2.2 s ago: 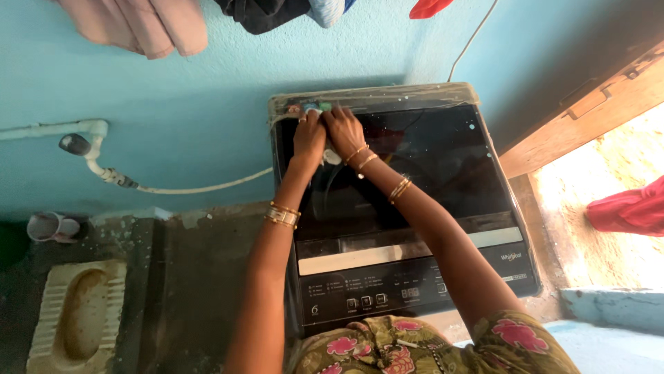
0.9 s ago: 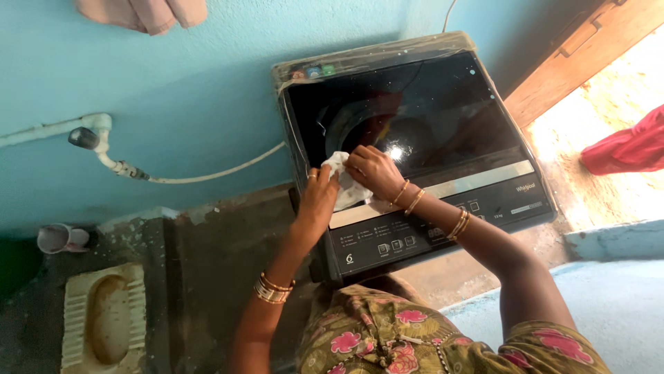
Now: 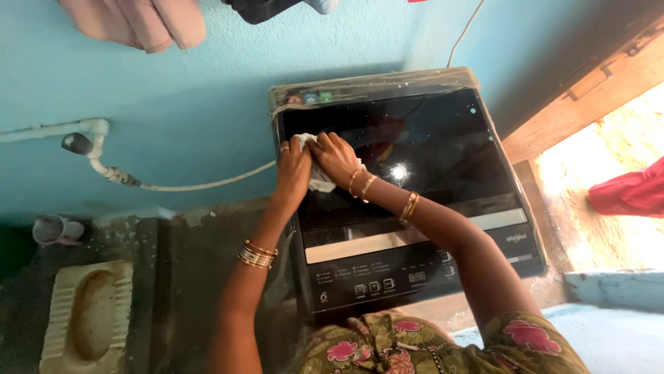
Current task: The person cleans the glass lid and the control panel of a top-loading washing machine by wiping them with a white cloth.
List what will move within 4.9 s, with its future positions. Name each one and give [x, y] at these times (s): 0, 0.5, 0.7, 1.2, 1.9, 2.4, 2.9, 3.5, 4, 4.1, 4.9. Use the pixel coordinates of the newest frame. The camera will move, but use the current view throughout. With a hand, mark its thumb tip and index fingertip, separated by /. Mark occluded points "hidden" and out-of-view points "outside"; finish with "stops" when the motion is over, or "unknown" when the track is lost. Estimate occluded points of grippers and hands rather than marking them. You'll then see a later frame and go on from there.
white cloth: [317, 169] [302, 140] [301, 137] [337, 129] [387, 131] [402, 158] [400, 142] [405, 157] [391, 136] [390, 137] [383, 136]
left hand: [302, 159]/[304, 146] [291, 130]/[288, 117] [290, 125]/[286, 114] [327, 120]/[324, 114] [376, 127]/[375, 123] [388, 169]/[385, 161] [395, 142]/[392, 136] [389, 166]/[388, 155] [387, 128]/[385, 119] [384, 129]/[382, 121] [374, 132]/[372, 123]
right hand: [318, 154]/[311, 140] [301, 125]/[297, 116] [300, 122]/[296, 113] [335, 111]/[332, 103] [391, 119]/[388, 110] [403, 141]/[402, 133] [397, 112]/[397, 112] [397, 136]/[399, 133] [382, 102]/[383, 101] [383, 104]/[384, 102] [378, 107]/[382, 108]

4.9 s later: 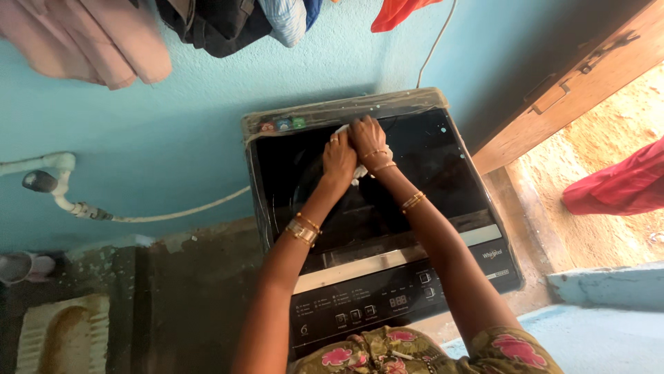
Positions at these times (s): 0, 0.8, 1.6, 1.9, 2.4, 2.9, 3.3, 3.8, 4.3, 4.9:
white cloth: [357, 158] [336, 157] [350, 154] [359, 151] [336, 160] [316, 166] [344, 154] [351, 155] [315, 163] [335, 155]
left hand: [348, 155]/[345, 145] [323, 153]/[320, 146] [340, 145]/[340, 141] [350, 139]/[349, 135] [324, 148]/[323, 143] [307, 161]/[304, 153] [335, 145]/[334, 142] [341, 145]/[340, 140] [302, 156]/[300, 149] [327, 148]/[326, 146]
right hand: [349, 130]/[354, 130] [330, 132]/[334, 132] [345, 130]/[353, 128] [356, 127]/[364, 127] [331, 131]/[338, 133] [308, 142]/[315, 139] [340, 130]/[347, 130] [349, 129]/[356, 127] [305, 136]/[313, 132] [335, 132]/[339, 129]

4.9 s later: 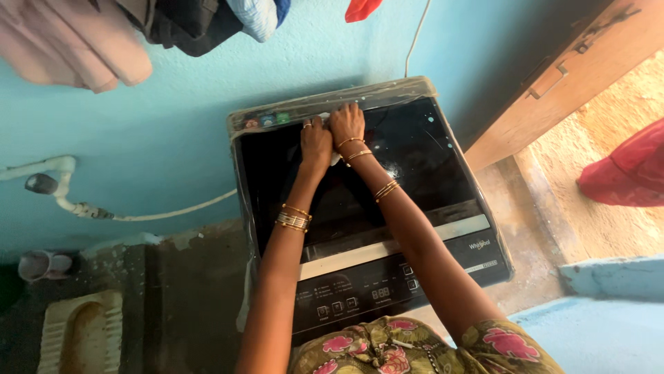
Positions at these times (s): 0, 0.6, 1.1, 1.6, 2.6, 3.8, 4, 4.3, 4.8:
white cloth: [333, 143] [343, 146] [341, 146] [339, 149] [323, 140] [323, 156] [314, 145] stops
left hand: [325, 136]/[324, 134] [331, 133]/[331, 126] [333, 143]/[329, 140] [324, 151]/[321, 144] [309, 130]/[307, 129] [307, 145]/[304, 141] [298, 134]/[296, 132] [293, 129]/[290, 122] [299, 137]/[298, 125]
right hand: [332, 120]/[336, 117] [346, 125]/[348, 123] [344, 128]/[347, 125] [339, 128]/[338, 124] [319, 114]/[318, 108] [313, 135]/[314, 131] [303, 124]/[301, 117] [298, 118]/[295, 111] [304, 123]/[305, 119]

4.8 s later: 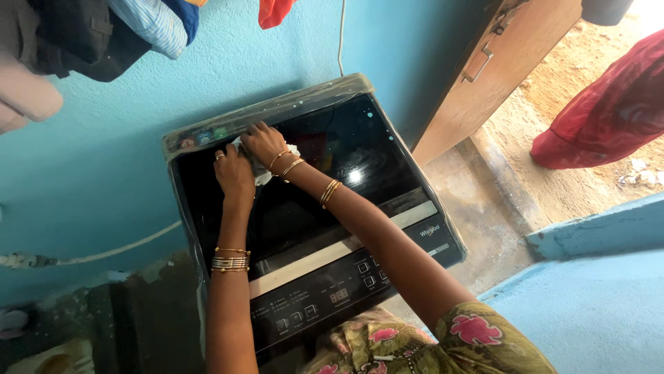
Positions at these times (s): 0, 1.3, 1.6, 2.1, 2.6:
white cloth: [259, 166] [268, 176] [257, 172] [250, 159] [275, 176]
left hand: [244, 160]/[241, 148] [252, 168]/[248, 164] [242, 159]/[237, 152] [232, 154]/[232, 152] [261, 181]/[258, 177]
right hand: [248, 145]/[248, 141] [252, 149]/[252, 148] [241, 145]/[242, 140] [237, 136]/[238, 132] [263, 155]/[265, 154]

